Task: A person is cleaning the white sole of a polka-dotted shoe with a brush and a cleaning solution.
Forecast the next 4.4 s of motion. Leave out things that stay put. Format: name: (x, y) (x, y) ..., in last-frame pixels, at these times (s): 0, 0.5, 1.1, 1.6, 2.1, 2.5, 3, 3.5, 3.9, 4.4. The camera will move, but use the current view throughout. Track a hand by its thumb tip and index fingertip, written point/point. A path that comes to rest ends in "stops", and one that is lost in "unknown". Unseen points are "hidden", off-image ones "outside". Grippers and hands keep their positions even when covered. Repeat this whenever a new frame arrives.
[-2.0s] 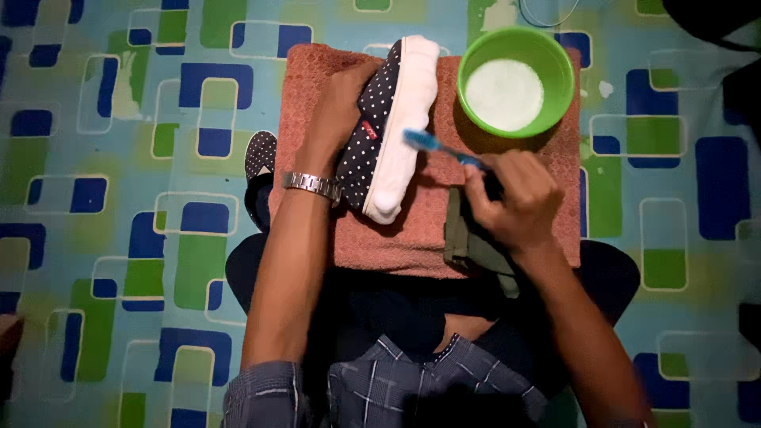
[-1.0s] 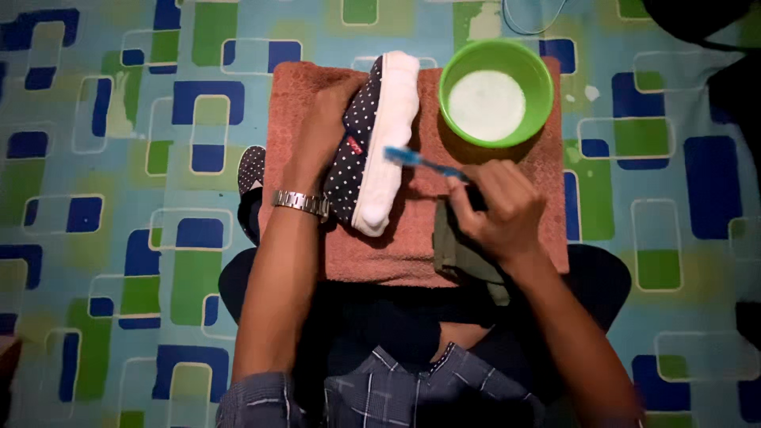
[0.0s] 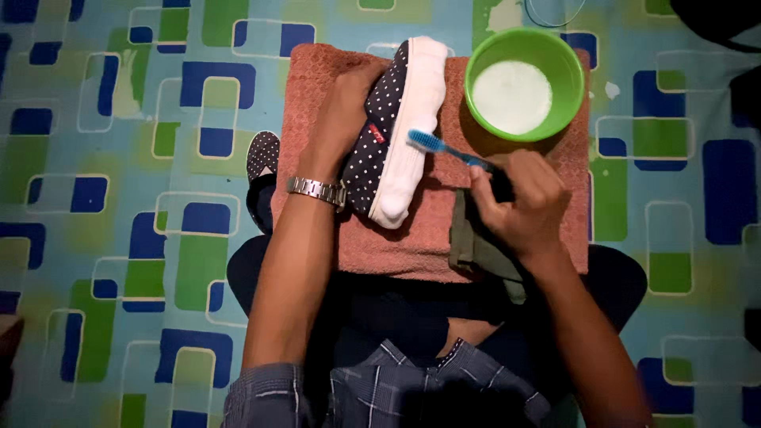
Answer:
blue toothbrush: (458, 155) (439, 183) (435, 187) (453, 156) (435, 187) (438, 182) (450, 163) (447, 169) (455, 157) (439, 183)
left hand: (384, 89)/(401, 70) (386, 89)/(402, 75) (376, 93)/(396, 66) (385, 87)/(398, 74) (387, 87)/(399, 70) (381, 88)/(400, 71) (380, 91)/(396, 68) (383, 89)/(397, 75) (382, 88)/(398, 77) (381, 89)/(396, 84)
right hand: (475, 170)/(490, 178) (464, 184)/(473, 186) (460, 184)/(473, 189) (468, 172)/(480, 176) (460, 182)/(471, 182) (460, 183)/(469, 185) (467, 170)/(478, 175) (467, 176)/(472, 177) (469, 175)/(474, 175) (461, 186)/(468, 187)

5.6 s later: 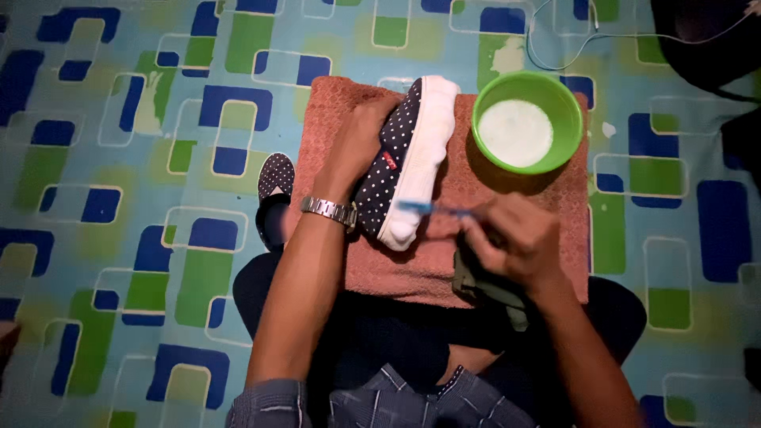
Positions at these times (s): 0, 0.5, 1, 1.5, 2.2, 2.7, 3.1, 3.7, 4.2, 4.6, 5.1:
blue toothbrush: (447, 212) (461, 192) (446, 214) (461, 185) (454, 201) (453, 199) (460, 185) (454, 196) (450, 205) (449, 204) (457, 189)

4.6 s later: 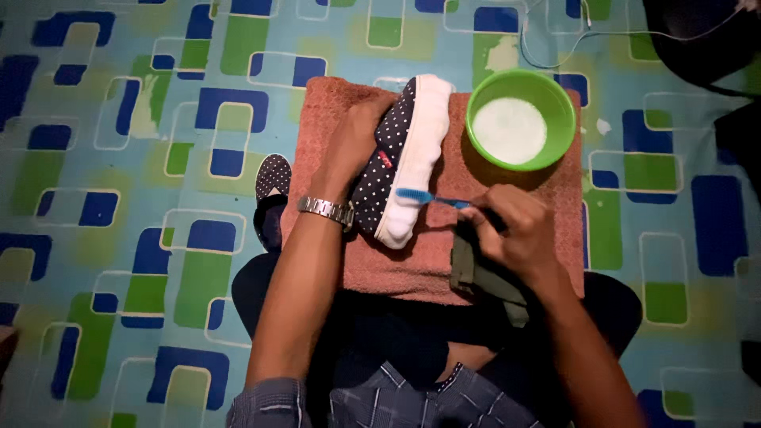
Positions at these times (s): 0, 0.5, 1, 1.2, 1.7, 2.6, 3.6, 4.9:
blue toothbrush: (446, 201) (453, 185) (450, 191) (446, 199) (456, 182) (449, 192) (436, 233) (444, 204)
right hand: (461, 206)/(473, 206) (468, 197)/(478, 201) (465, 201)/(480, 205) (463, 201)/(475, 205) (468, 194)/(479, 193) (470, 198)/(478, 198) (457, 241)/(464, 241) (470, 208)/(472, 206)

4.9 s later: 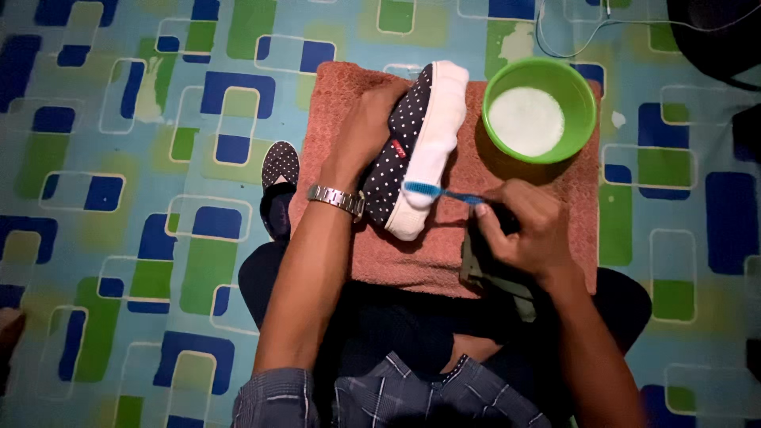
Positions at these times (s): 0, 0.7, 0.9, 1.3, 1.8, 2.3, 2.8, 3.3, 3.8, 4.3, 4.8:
blue toothbrush: (455, 196) (453, 204) (448, 216) (457, 194) (444, 228) (469, 174) (470, 162) (472, 146) (488, 119) (463, 169) (484, 146)
right hand: (482, 200)/(484, 198) (479, 209)/(482, 209) (473, 224)/(476, 221) (481, 204)/(487, 206) (471, 234)/(472, 230) (492, 190)/(494, 191) (495, 177)/(499, 176) (498, 162)/(503, 167) (512, 143)/(514, 142) (489, 179)/(492, 179) (510, 168)/(511, 169)

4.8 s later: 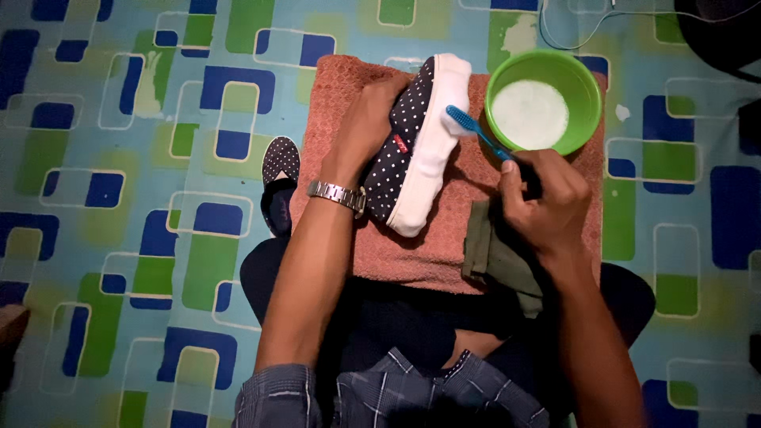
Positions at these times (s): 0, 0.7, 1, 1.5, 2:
blue toothbrush: (487, 140) (482, 132) (473, 130) (458, 164) (454, 179)
left hand: (406, 101)/(421, 85) (403, 93)/(422, 82) (393, 89)/(410, 74) (393, 88)/(413, 76) (405, 95)/(424, 89)
right hand: (514, 163)/(515, 163) (504, 170)/(504, 163) (493, 167)/(491, 159) (482, 185)/(480, 179) (483, 197)/(484, 188)

